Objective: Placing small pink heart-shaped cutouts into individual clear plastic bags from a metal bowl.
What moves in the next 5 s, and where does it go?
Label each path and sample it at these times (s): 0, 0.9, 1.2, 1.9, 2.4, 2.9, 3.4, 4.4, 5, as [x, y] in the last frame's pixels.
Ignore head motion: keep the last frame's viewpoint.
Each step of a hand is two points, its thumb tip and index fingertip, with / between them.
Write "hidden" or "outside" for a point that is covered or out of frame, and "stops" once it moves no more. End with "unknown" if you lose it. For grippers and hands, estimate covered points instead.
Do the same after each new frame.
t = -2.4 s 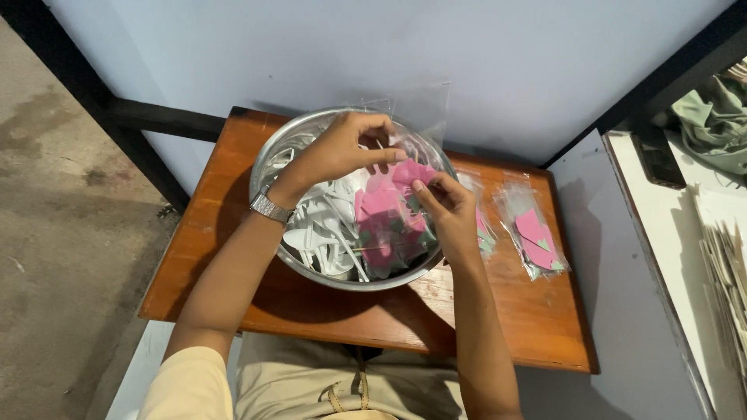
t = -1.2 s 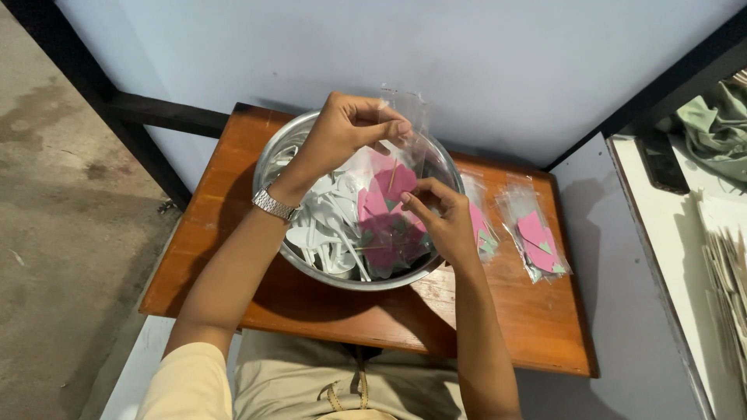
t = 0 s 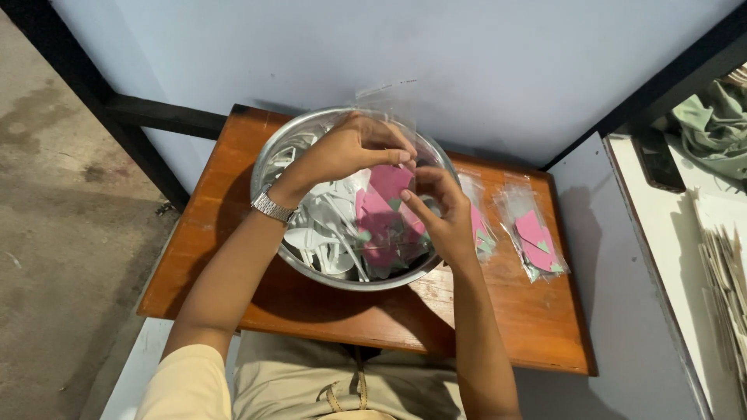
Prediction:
clear plastic packet with pink cutouts: [391, 174] [414, 154] [404, 160] [390, 172] [390, 172] [411, 162] [413, 161] [401, 166] [394, 170]
left hand: [412, 161]/[416, 159] [403, 127]/[386, 106] [416, 172]/[408, 144] [402, 119]/[397, 115] [403, 120]/[396, 114] [398, 129]/[378, 128] [401, 169]/[408, 155] [408, 146]/[403, 140] [406, 130]/[396, 124]
right hand: [399, 193]/[409, 169] [417, 183]/[420, 178] [405, 191]/[391, 182] [398, 202]/[402, 192] [401, 197]/[416, 186] [416, 187]/[425, 174] [404, 194]/[399, 181] [398, 204]/[407, 185] [395, 207]/[401, 195]

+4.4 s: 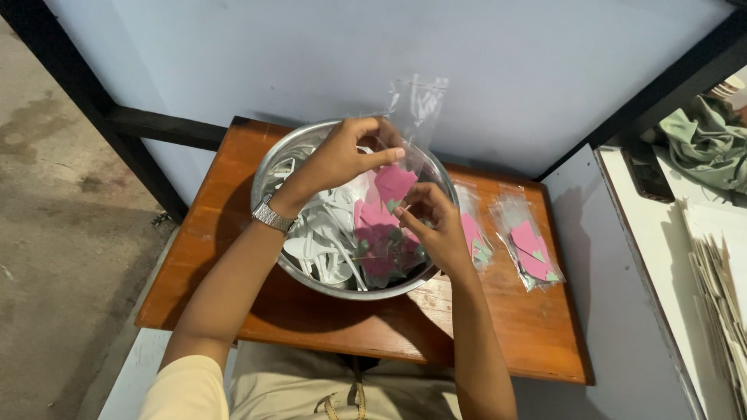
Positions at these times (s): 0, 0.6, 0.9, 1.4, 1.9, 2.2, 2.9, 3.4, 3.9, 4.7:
clear plastic packet with pink cutouts: [397, 175] [390, 179] [390, 179] [412, 182] [472, 228] [479, 227] stops
clear plastic packet with pink cutouts: hidden hidden hidden hidden [390, 190] [390, 190] [395, 190] [410, 177] [394, 181] [404, 165]
left hand: [404, 156]/[399, 150] [401, 141]/[392, 134] [401, 141]/[390, 134] [404, 179]/[402, 155] [398, 159]/[399, 144] [398, 159]/[397, 147] [393, 192]/[380, 200] [410, 170]/[410, 161] [401, 138]/[399, 133] [397, 185]/[399, 182]
right hand: [394, 212]/[402, 194] [391, 215]/[397, 204] [391, 216]/[396, 202] [407, 200]/[410, 193] [483, 222]/[468, 218] [477, 184]/[467, 187] [407, 213]/[414, 189] [405, 207]/[409, 201] [401, 212]/[403, 206] [406, 202]/[420, 185]

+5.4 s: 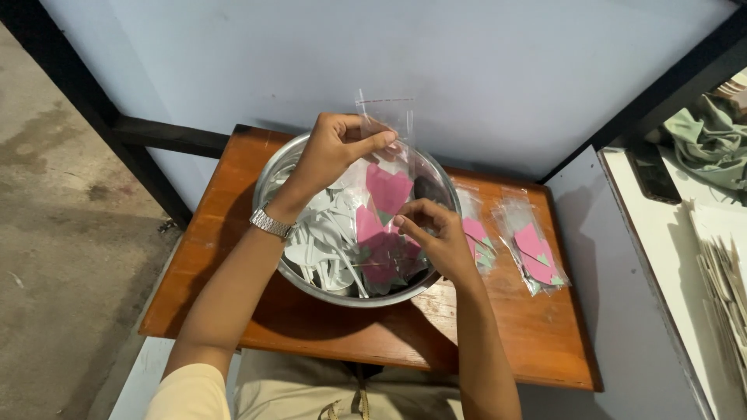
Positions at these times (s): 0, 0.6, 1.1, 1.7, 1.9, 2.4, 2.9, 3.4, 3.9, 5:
clear plastic packet with pink cutouts: [389, 183] [388, 183] [417, 173] [419, 174] [421, 174] [403, 191] [392, 187] [392, 187] [406, 171] [472, 235]
left hand: [397, 138]/[398, 132] [401, 142]/[396, 138] [402, 190]/[405, 176] [399, 198]/[401, 187] [397, 183]/[394, 159] [400, 220]/[415, 179] [403, 146]/[405, 144] [400, 147]/[392, 137] [403, 181]/[404, 176] [385, 132]/[380, 112]
right hand: [394, 221]/[394, 216] [390, 224]/[394, 212] [420, 201]/[417, 200] [416, 205]/[420, 200] [424, 200]/[428, 193] [403, 214]/[395, 189] [398, 218]/[400, 212] [396, 219]/[398, 217] [399, 215]/[400, 198] [475, 212]/[475, 237]

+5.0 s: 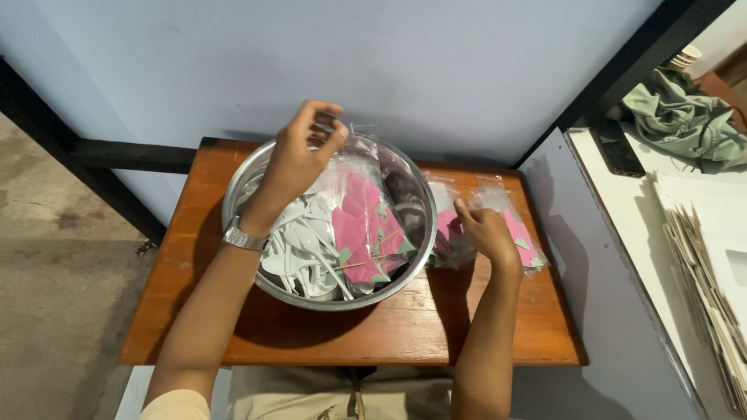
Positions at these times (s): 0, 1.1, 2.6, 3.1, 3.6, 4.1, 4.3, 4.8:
clear plastic packet with pink cutouts: [362, 201] [365, 197] [349, 179] [385, 166] [383, 159] [349, 169] stops
left hand: [345, 131]/[339, 111] [357, 204]/[344, 185] [346, 130]/[326, 142] [390, 188]/[388, 165] [378, 180]/[383, 160] [349, 122]/[353, 119] [350, 121]/[349, 120] [348, 117]/[345, 124]
right hand: [448, 202]/[451, 227] [383, 212]/[394, 175] [372, 221]/[373, 222] [385, 205]/[388, 202] [376, 205]/[387, 188] [366, 216]/[366, 218] [365, 214]/[365, 220] [373, 210]/[366, 217]

